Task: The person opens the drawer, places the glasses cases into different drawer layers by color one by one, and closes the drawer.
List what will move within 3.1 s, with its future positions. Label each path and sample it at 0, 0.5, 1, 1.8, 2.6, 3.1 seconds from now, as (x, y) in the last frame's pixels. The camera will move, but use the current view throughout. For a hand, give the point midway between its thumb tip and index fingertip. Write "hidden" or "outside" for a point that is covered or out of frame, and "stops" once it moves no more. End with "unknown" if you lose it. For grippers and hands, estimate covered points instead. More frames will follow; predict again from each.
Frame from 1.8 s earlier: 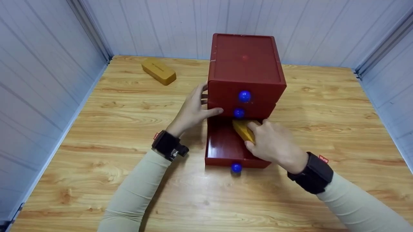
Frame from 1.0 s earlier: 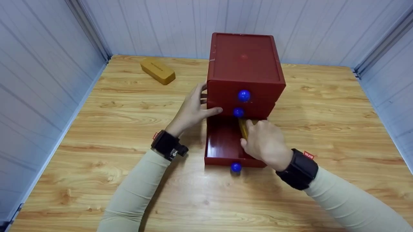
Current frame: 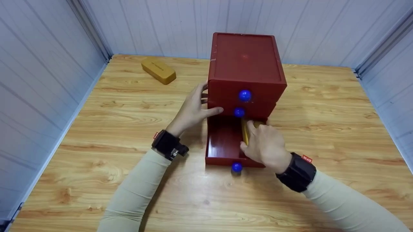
right hand: (244, 132) (243, 132) (244, 134) (256, 126) (274, 100) (274, 93)

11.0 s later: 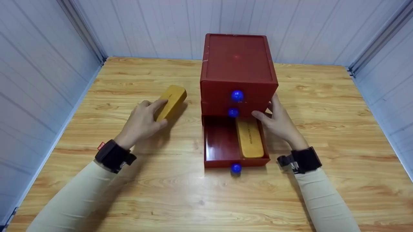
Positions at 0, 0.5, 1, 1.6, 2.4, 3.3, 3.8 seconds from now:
yellow glasses case: (170, 104) (169, 117) (178, 129) (199, 135) (219, 136) (219, 131) (220, 133)
left hand: (164, 109) (162, 122) (171, 134) (191, 142) (215, 141) (219, 137) (224, 133)

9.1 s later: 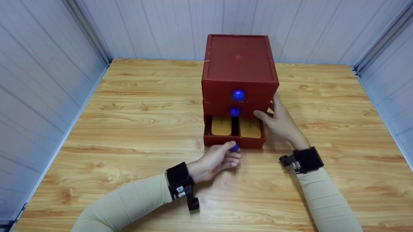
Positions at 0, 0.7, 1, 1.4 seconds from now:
red drawer with blue knob: (235, 133) (234, 128) (233, 125) (233, 123)
left hand: (236, 146) (235, 135) (235, 131) (234, 128)

